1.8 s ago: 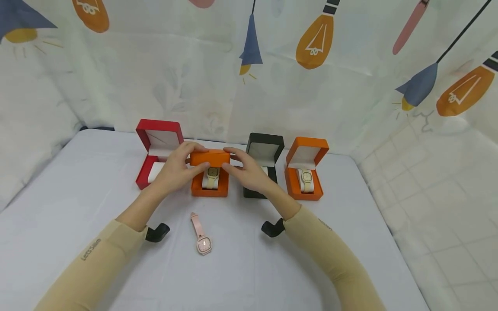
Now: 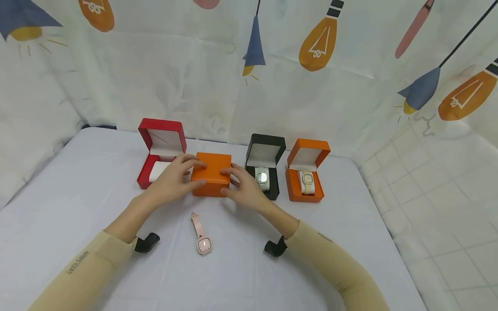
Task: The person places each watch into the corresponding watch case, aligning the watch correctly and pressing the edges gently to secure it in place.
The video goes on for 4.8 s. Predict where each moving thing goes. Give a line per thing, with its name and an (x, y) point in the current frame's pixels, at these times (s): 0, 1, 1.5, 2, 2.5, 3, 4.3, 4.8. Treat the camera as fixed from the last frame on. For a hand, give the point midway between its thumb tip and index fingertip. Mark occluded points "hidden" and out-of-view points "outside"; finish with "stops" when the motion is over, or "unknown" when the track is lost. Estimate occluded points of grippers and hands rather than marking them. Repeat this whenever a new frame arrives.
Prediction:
pink wristwatch: (204, 244) (204, 244) (204, 244) (204, 245) (203, 244) (202, 247) (209, 226) (212, 221)
left hand: (195, 176) (157, 168) (152, 171) (151, 172) (150, 172) (148, 171) (146, 167) (146, 160)
right hand: (213, 183) (207, 224) (203, 239) (199, 245) (196, 247) (196, 250) (202, 229) (207, 223)

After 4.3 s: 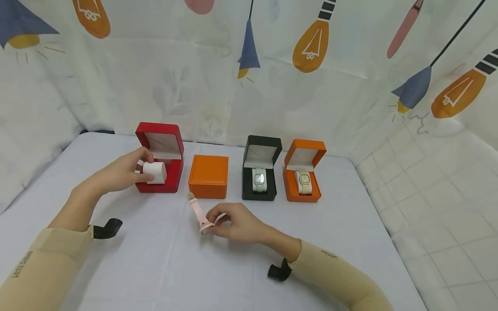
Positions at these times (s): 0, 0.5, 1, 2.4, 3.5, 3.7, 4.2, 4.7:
pink wristwatch: (206, 227) (210, 222) (215, 215) (235, 189) (235, 185) stops
white watch cushion: (155, 173) (156, 166) (164, 165) (200, 184) (218, 189) (219, 191) (221, 190) (223, 190)
left hand: (143, 170) (143, 163) (150, 163) (188, 185) (207, 184) (208, 186) (212, 184) (214, 183)
right hand: (200, 231) (204, 224) (207, 218) (228, 191) (229, 186) (229, 186) stops

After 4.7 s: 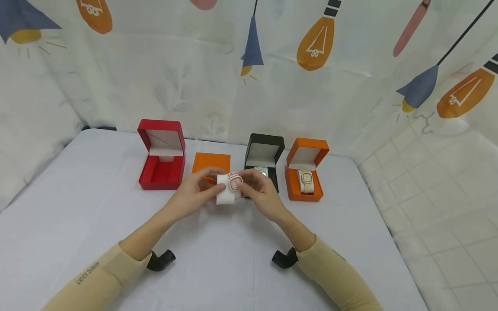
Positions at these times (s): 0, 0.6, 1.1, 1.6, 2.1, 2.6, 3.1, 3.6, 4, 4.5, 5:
pink wristwatch: (235, 182) (234, 183) (233, 180) (228, 174) (227, 172) (227, 168) (224, 168) (228, 180) (228, 184) (228, 188) (221, 184)
white watch cushion: (226, 189) (227, 191) (226, 190) (224, 183) (223, 181) (223, 176) (221, 175) (226, 185) (227, 187) (229, 189) (222, 186)
left hand: (216, 182) (221, 191) (220, 188) (216, 183) (216, 180) (216, 176) (213, 176) (216, 186) (217, 189) (218, 189) (211, 185)
right hand: (229, 182) (229, 181) (227, 184) (225, 193) (224, 189) (225, 186) (225, 185) (225, 185) (222, 189) (220, 193) (226, 190)

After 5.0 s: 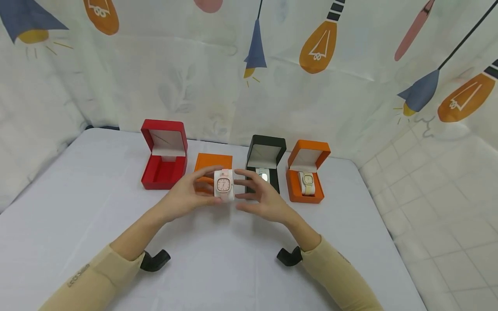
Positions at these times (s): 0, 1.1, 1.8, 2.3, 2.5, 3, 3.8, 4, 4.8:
pink wristwatch: (223, 184) (187, 170) (175, 165) (168, 163) (166, 162) (164, 159) (163, 161) (165, 163) (164, 167)
white watch cushion: (224, 186) (189, 171) (177, 167) (170, 166) (168, 165) (166, 162) (164, 164) (165, 165) (165, 167)
left hand: (213, 185) (178, 170) (165, 166) (156, 163) (155, 161) (153, 159) (153, 161) (154, 162) (153, 165)

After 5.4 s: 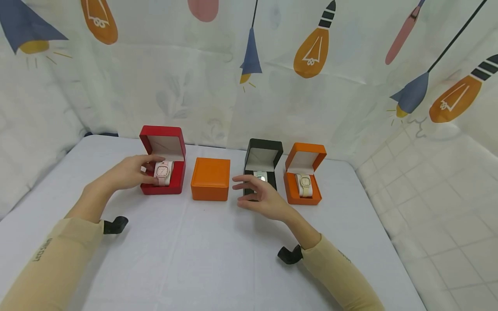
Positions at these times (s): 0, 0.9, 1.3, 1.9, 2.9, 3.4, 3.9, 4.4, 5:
left hand: (151, 171) (155, 168) (156, 167) (139, 156) (135, 118) (144, 124) (143, 128) (142, 136) (141, 142)
right hand: (227, 193) (220, 188) (214, 185) (204, 172) (180, 146) (176, 137) (166, 135) (163, 140) (161, 146)

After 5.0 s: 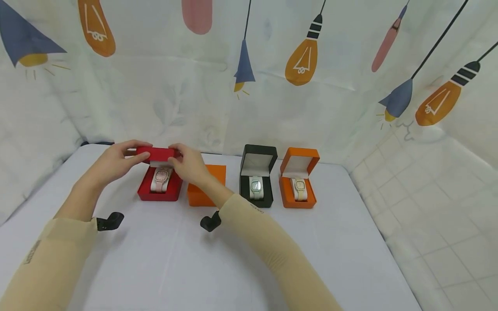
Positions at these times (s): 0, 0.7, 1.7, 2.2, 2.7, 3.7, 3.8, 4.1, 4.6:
left hand: (139, 149) (138, 157) (138, 169) (138, 178) (140, 176) (171, 161) (176, 161) (194, 159) (215, 158)
right hand: (158, 153) (156, 160) (155, 174) (157, 183) (159, 185) (188, 174) (191, 173) (212, 167) (244, 151)

